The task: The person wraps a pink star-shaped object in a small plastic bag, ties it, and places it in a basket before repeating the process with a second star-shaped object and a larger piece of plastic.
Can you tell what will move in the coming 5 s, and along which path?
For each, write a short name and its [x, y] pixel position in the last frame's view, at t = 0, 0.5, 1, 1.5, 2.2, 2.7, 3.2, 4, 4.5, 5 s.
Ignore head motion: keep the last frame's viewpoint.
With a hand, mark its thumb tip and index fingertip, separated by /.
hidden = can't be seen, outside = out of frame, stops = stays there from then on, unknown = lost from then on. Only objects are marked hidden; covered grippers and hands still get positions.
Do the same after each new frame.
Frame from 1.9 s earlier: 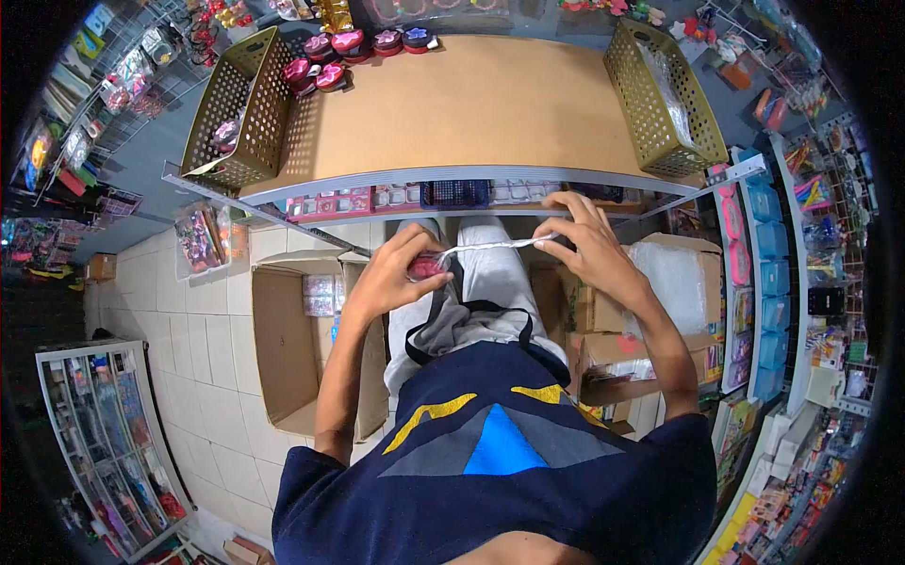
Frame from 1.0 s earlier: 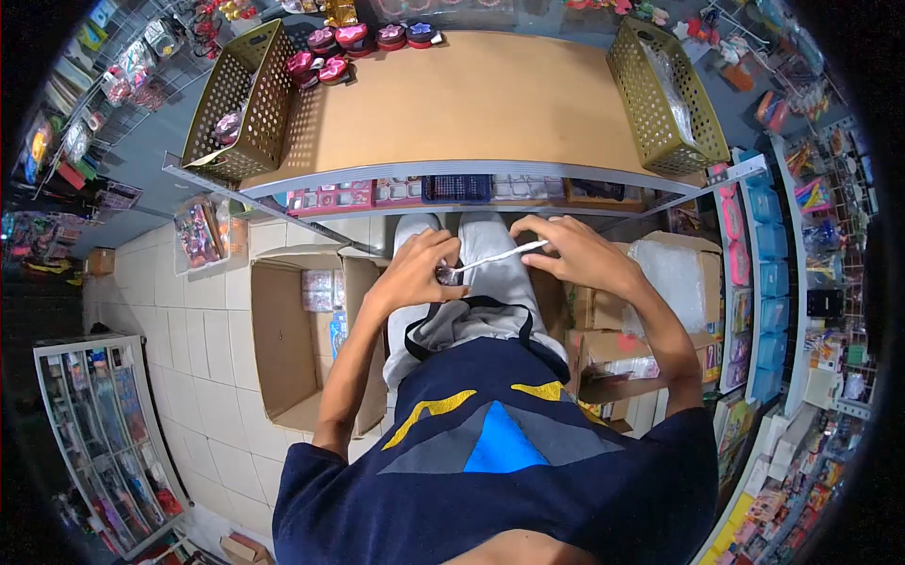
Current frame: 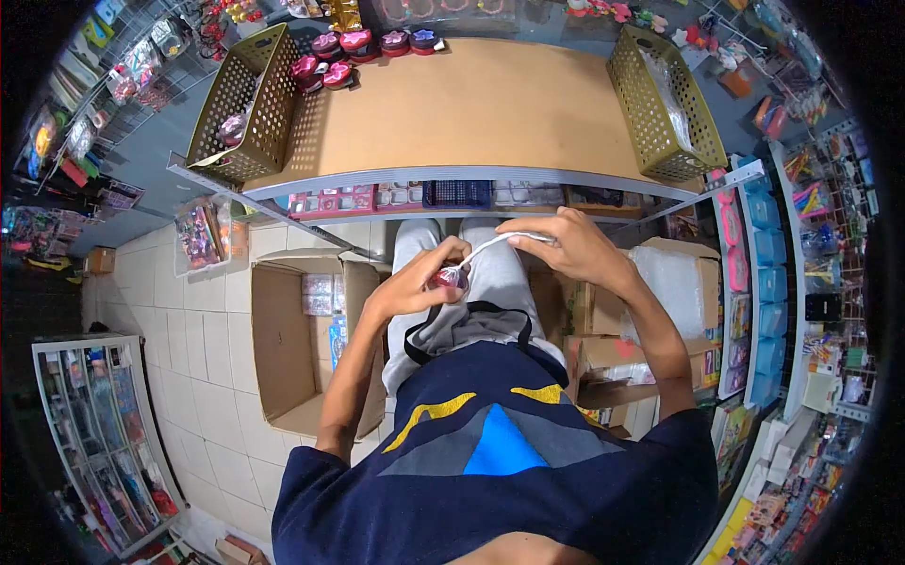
pink star-shaped object in a small tied plastic bag: [448, 278] [449, 265] [450, 260] [445, 252] [459, 242] [464, 271] [482, 245] [474, 286] [472, 245] [468, 249]
left hand: [465, 298]/[460, 263] [459, 278]/[462, 246] [464, 275]/[465, 245] [466, 259]/[456, 222] [459, 263]/[458, 240] [454, 258]/[458, 248] [469, 249]/[467, 240] [451, 273]/[456, 260] [472, 242]/[459, 224] [471, 245]/[435, 243]
right hand: [514, 243]/[505, 232] [507, 232]/[497, 223] [505, 216]/[492, 211] [478, 248]/[475, 235] [471, 241]/[476, 233] [477, 260]/[485, 253] [480, 248]/[473, 252] [486, 289]/[485, 262] [478, 260]/[486, 245] [477, 264]/[491, 257]

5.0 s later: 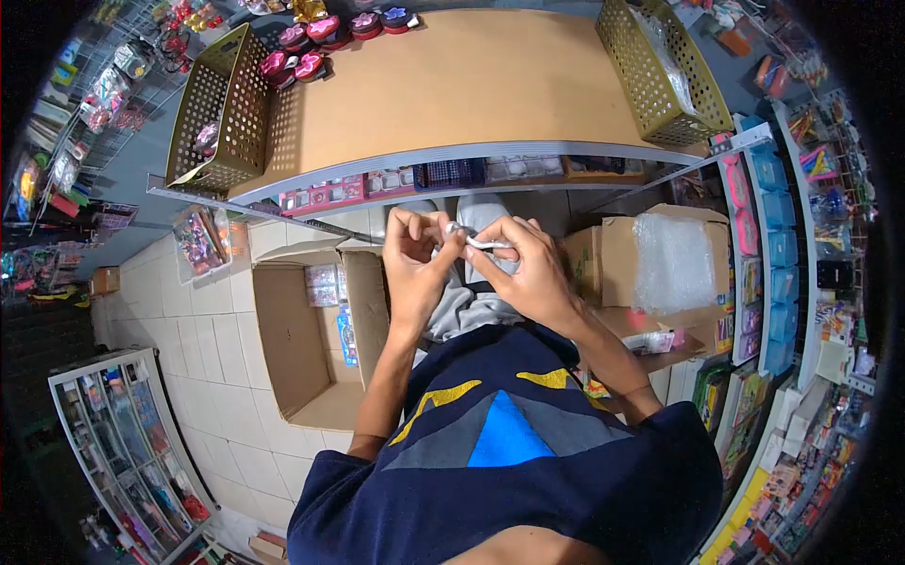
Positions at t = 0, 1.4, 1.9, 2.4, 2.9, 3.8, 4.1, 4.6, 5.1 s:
pink star-shaped object in a small tied plastic bag: [460, 239] [467, 257] [459, 255] [456, 279] [456, 270] [460, 283] [473, 272] [500, 289] [496, 280]
left hand: [462, 233]/[423, 235] [460, 260]/[461, 241] [445, 260]/[444, 247] [441, 262]/[445, 249] [443, 253]/[446, 248] [448, 259]/[449, 252] [451, 248]/[452, 241] [473, 271]/[483, 254] [475, 248]/[478, 242]
right hand: [471, 254]/[484, 245] [475, 262]/[479, 240] [458, 256]/[469, 240] [454, 264]/[463, 248] [466, 268]/[458, 259] [468, 270]/[463, 255] [476, 261]/[470, 249] [507, 267]/[502, 253] [508, 268]/[500, 256]

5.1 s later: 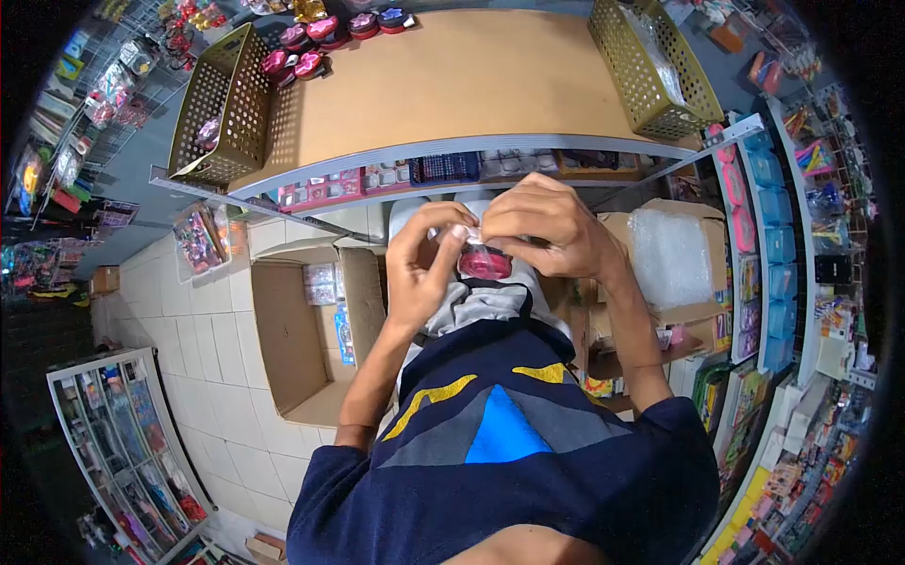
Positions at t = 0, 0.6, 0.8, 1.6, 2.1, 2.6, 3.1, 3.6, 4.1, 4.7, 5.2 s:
pink star-shaped object in a small tied plastic bag: [485, 261] [459, 241] [458, 227] [461, 235] [461, 258] [460, 250] [432, 237] [169, 127] [215, 134] [214, 123] [205, 140]
left hand: [464, 231]/[467, 224] [447, 224]/[449, 217] [441, 216]/[441, 207] [449, 233]/[440, 220] [434, 249]/[436, 253] [419, 245]/[418, 244] [434, 250]/[409, 210] [160, 128]/[149, 126] [213, 128]/[212, 127] [221, 136]/[218, 132] [296, 89]/[289, 73]
right hand: [497, 251]/[488, 237] [456, 239]/[465, 212] [457, 230]/[462, 207] [454, 241]/[459, 218] [457, 261]/[458, 247] [451, 285]/[445, 213] [434, 265]/[411, 210] [489, 248]/[484, 226] [499, 256]/[495, 242] [496, 264]/[492, 250] [514, 239]/[513, 226]

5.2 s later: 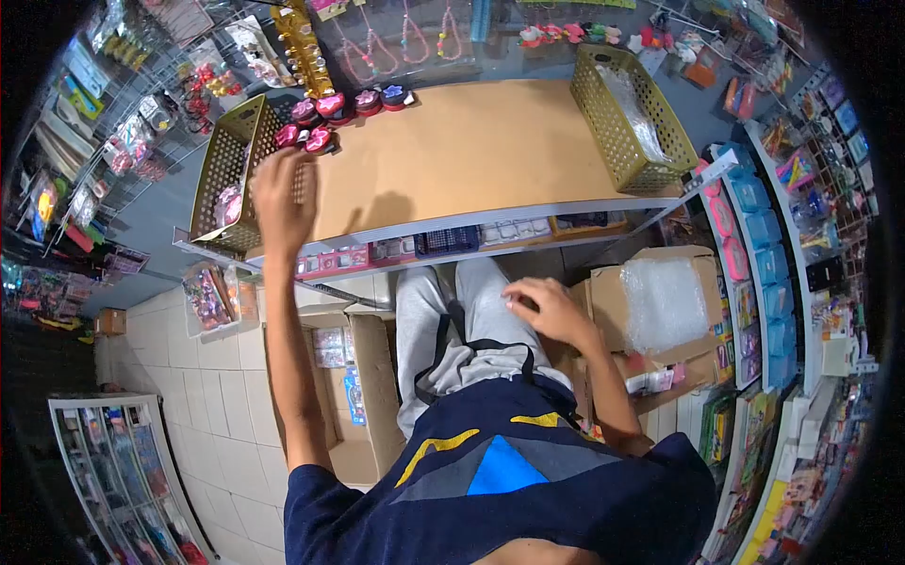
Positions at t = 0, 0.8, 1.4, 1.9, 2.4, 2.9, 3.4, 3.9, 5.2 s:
larger clear plastic bag: hidden [630, 109] [635, 110] [642, 101] [485, 195] [470, 243] [469, 255] [461, 257] [373, 296]
left hand: [313, 172]/[307, 157] [405, 196]/[394, 182] [405, 196]/[394, 184] [404, 194]/[394, 181] [444, 171]/[464, 167] [438, 197]/[441, 189] [416, 236]/[422, 233] [396, 244]/[401, 244] [400, 307]/[361, 266]
right hand: [513, 305]/[511, 293] [629, 119]/[632, 116] [633, 109]/[633, 107] [676, 85]/[665, 91] [558, 228]/[553, 227] [483, 277]/[486, 240] [507, 259]/[507, 252] [508, 247]/[511, 251] [390, 289]/[382, 272]

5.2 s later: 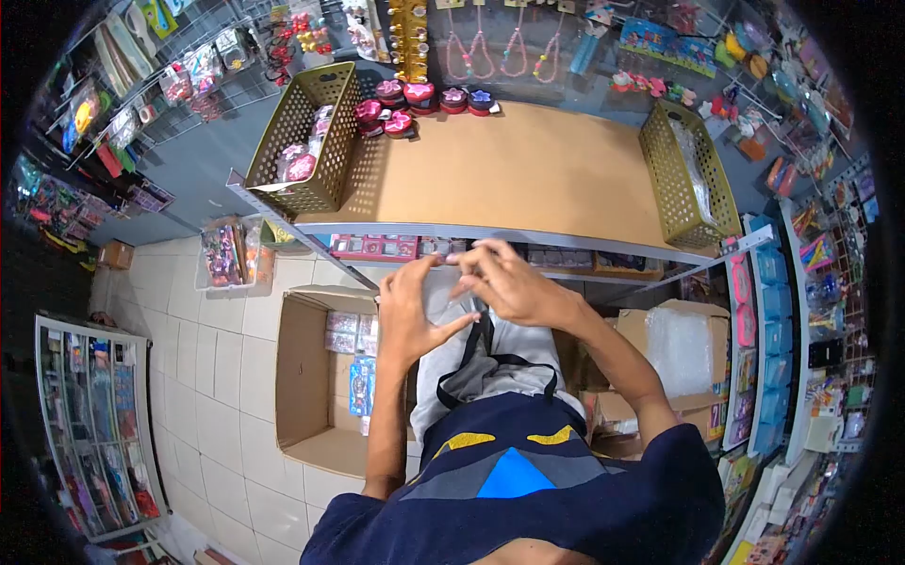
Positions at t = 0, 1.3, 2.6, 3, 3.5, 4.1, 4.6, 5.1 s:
larger clear plastic bag: [444, 290] [414, 300] [514, 306] [534, 301] [539, 298] [541, 312] [529, 326] [527, 327]
round dark red object with a pale pink star: [369, 110] [413, 110] [560, 251] [556, 258] [558, 253] [558, 263] [551, 269] [544, 275]
left hand: [464, 306]/[436, 258] [399, 304]/[393, 296] [503, 306]/[497, 282] [524, 286]/[530, 265] [519, 288]/[529, 276] [531, 298]/[537, 289] [534, 305]/[535, 283] [532, 293]/[533, 277]
right hand: [467, 286]/[461, 269] [423, 103]/[412, 107] [561, 257]/[540, 239] [557, 259]/[540, 243] [558, 254]/[544, 240] [557, 268]/[548, 247] [552, 280]/[549, 243] [545, 292]/[545, 255]

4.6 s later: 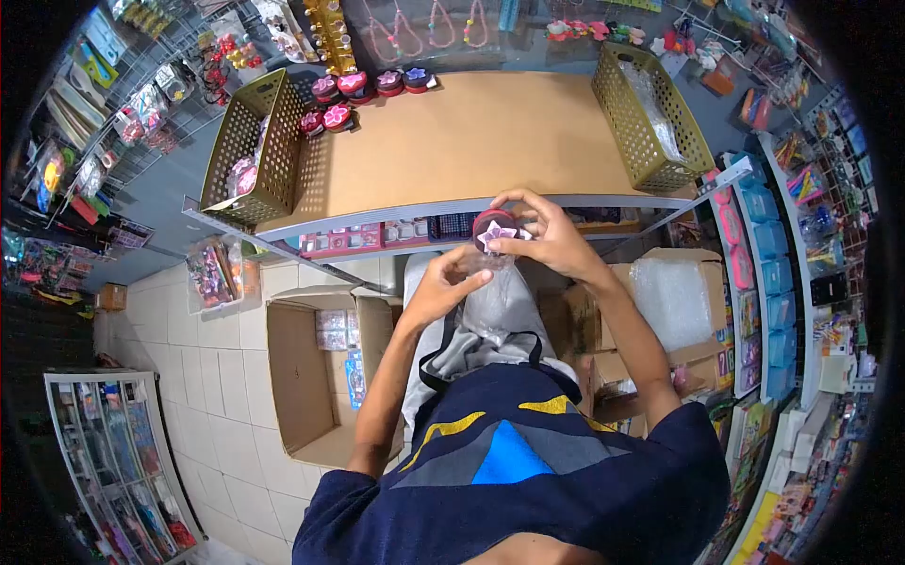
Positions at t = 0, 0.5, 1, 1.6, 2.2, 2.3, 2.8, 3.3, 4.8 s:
larger clear plastic bag: [489, 297] [485, 298] [485, 296] [484, 282] [481, 277] [482, 275] [482, 277] [488, 269] [496, 230]
round dark red object with a pale pink star: [496, 233] [490, 241] [490, 246] [484, 234] [480, 248] [482, 248] [484, 257] [488, 261] [491, 265]
left hand: [489, 274]/[489, 251] [488, 262]/[488, 245] [493, 250]/[493, 233] [490, 236]/[483, 211] [483, 228]/[482, 213] [478, 226]/[481, 212] [477, 229]/[483, 220] [480, 235]/[488, 231] [491, 245]/[490, 245]
right hand: [498, 244]/[491, 207] [493, 258]/[488, 220] [500, 265]/[482, 228] [489, 266]/[495, 228] [490, 254]/[496, 229] [493, 252]/[501, 228] [494, 253]/[501, 231] [483, 276]/[492, 236] [506, 244]/[505, 242]

